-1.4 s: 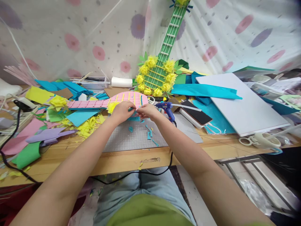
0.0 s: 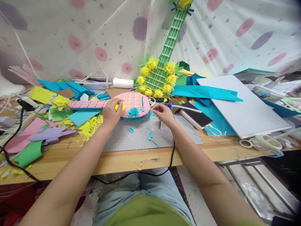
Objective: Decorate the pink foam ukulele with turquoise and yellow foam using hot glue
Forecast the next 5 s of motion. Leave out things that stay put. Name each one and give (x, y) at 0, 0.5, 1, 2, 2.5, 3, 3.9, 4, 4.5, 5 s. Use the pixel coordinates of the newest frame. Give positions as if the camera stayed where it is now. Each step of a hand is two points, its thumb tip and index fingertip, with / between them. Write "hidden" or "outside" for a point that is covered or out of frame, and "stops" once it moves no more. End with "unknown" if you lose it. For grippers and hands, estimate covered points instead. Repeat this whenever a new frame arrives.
blue hot glue gun: (168, 106) (168, 106) (168, 106) (168, 106) (168, 106) (168, 106) (170, 105) (170, 100) (139, 112) (141, 112)
small turquoise foam piece: (131, 130) (132, 129) (134, 123) (128, 117) (123, 113) (123, 113) (125, 116) stops
left hand: (122, 103)/(123, 103) (133, 130)/(133, 127) (133, 124)/(134, 123) (129, 118)/(128, 117) (123, 116)/(121, 114) (123, 114)/(117, 108) (126, 115)/(124, 115) stops
right hand: (153, 111)/(153, 110) (147, 117)/(153, 121) (145, 119)/(147, 117) (147, 111)/(147, 109) (142, 108)/(140, 107) (153, 109)/(154, 109) (164, 105)/(165, 108) (166, 101)/(165, 105) (137, 116)/(139, 116) (138, 116)/(139, 114)

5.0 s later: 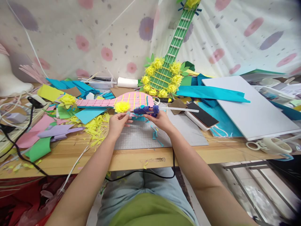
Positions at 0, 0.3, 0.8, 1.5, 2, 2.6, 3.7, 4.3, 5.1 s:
blue hot glue gun: (148, 110) (147, 111) (149, 109) (173, 106) (171, 106) (174, 108) stops
small turquoise foam piece: (130, 115) (130, 115) (130, 115) (124, 111) (120, 108) (128, 112) (137, 114) (137, 114) hidden
left hand: (131, 113)/(129, 114) (132, 114)/(130, 115) (131, 116)/(131, 115) (125, 111)/(123, 112) (121, 108)/(114, 108) (130, 113)/(125, 112) (136, 118)/(132, 113) (137, 117)/(133, 112) (131, 113)/(126, 108)
right hand: (143, 115)/(144, 114) (143, 116)/(144, 113) (146, 112)/(148, 116) (168, 108)/(171, 110) (170, 111)/(174, 115) (132, 115)/(130, 99) (138, 110)/(136, 103) (138, 110)/(136, 103) (142, 104)/(141, 98)

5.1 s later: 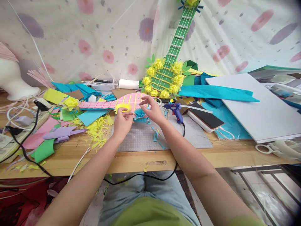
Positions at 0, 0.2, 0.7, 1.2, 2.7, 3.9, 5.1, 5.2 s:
blue hot glue gun: (174, 109) (174, 109) (174, 109) (174, 109) (174, 109) (168, 105) (164, 106) (164, 106)
left hand: (131, 115)/(127, 110) (123, 107)/(117, 99) (130, 118)/(137, 109) (135, 109)/(137, 101) (152, 107)/(154, 99) (142, 103)/(141, 99) stops
right hand: (142, 106)/(141, 99) (153, 103)/(152, 98) (152, 110)/(149, 104) (152, 109)/(150, 103) (158, 104)/(160, 100) (162, 108)/(163, 111) (158, 110)/(159, 109) (158, 110)/(160, 109)

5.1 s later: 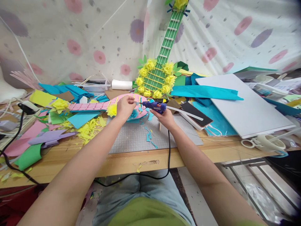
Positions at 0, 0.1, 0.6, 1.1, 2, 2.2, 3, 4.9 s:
blue hot glue gun: (156, 107) (156, 107) (165, 107) (165, 109) stops
left hand: (135, 104)/(135, 100) (136, 104)/(135, 100) (135, 104)/(132, 100) (125, 105)/(121, 100) (119, 113)/(113, 108) (121, 114)/(116, 109) (124, 113)/(123, 105) (128, 104)/(125, 104)
right hand: (150, 110)/(152, 110) (151, 110)/(152, 109) (161, 109)/(164, 111) (163, 116)/(170, 115) (127, 114)/(124, 104) (131, 113)/(129, 105) (133, 114)/(132, 107) (133, 114)/(132, 107)

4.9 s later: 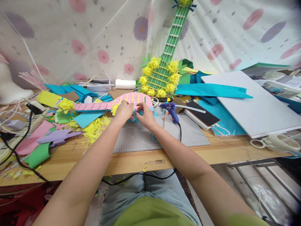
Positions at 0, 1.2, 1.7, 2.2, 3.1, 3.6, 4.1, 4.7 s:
thin turquoise foam strip: hidden hidden hidden hidden (151, 104) (150, 105) (152, 105) (143, 105)
left hand: (132, 103)/(130, 103) (130, 99)/(129, 95) (135, 105)/(135, 103) (135, 99)/(134, 100) (148, 106)/(148, 102) (146, 106)/(147, 101) (148, 106)/(149, 101) (141, 102)/(139, 97)
right hand: (138, 114)/(136, 107) (154, 104)/(154, 100) (152, 108)/(155, 108) (151, 106)/(155, 106) (150, 103)/(155, 105) (155, 103)/(158, 103) (154, 104)/(157, 104) (159, 113)/(164, 115)

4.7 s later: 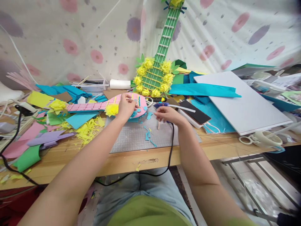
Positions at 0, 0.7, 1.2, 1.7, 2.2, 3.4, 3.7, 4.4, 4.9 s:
blue hot glue gun: (162, 105) (164, 106) (172, 97) (166, 97) (163, 100) (162, 102) (164, 101) (165, 104) (167, 102)
thin turquoise foam strip: (136, 105) (138, 103) (141, 103) (140, 101) (140, 104) (140, 103) (140, 103) (131, 102) (140, 103)
left hand: (135, 102)/(132, 97) (138, 103)/(138, 103) (141, 102)/(138, 101) (140, 101)/(138, 102) (140, 102)/(138, 102) (141, 103)/(139, 104) (141, 103)/(139, 103) (132, 104)/(126, 96) (138, 106)/(141, 96)
right hand: (152, 113)/(157, 115) (160, 110)/(162, 111) (162, 102)/(160, 110) (157, 107)/(158, 112) (155, 108)/(155, 111) (156, 108)/(155, 109) (157, 106)/(156, 108) (163, 112)/(168, 109) (142, 106)/(141, 97)

